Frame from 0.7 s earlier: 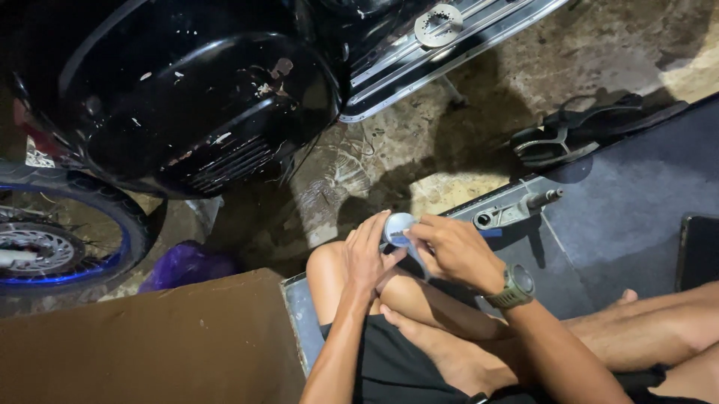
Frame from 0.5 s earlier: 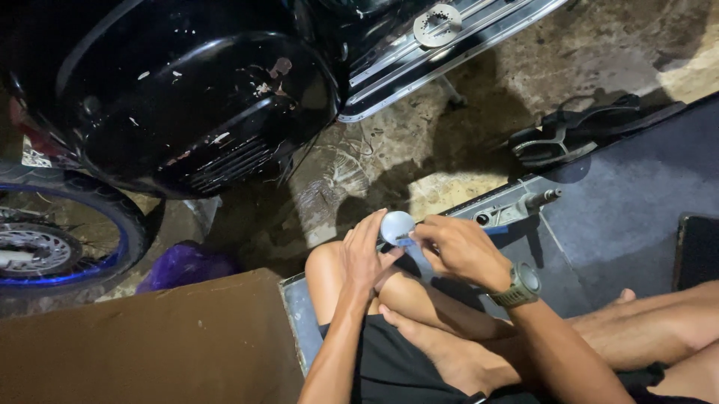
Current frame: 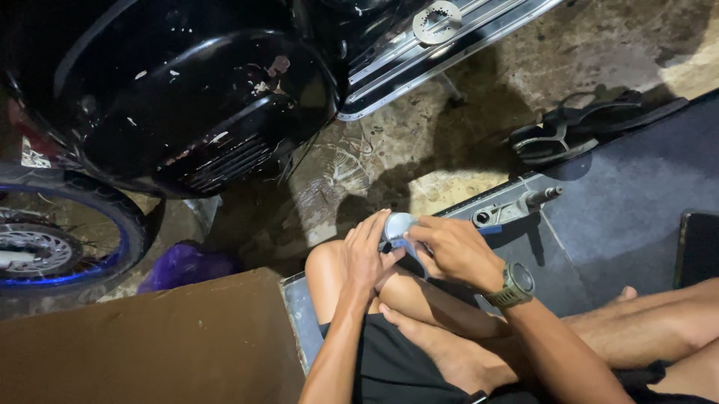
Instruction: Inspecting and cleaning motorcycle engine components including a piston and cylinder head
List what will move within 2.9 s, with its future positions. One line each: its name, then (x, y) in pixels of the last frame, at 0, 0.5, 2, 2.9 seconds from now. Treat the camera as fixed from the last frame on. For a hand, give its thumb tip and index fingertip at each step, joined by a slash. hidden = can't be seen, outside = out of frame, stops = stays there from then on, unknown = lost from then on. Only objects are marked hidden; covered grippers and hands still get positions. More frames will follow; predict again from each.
blue utility knife: (445, 236) (448, 232) (448, 219) (434, 227)
right hand: (416, 251)/(420, 247) (418, 247)/(423, 243) (427, 241)/(419, 236) (422, 243)/(407, 239)

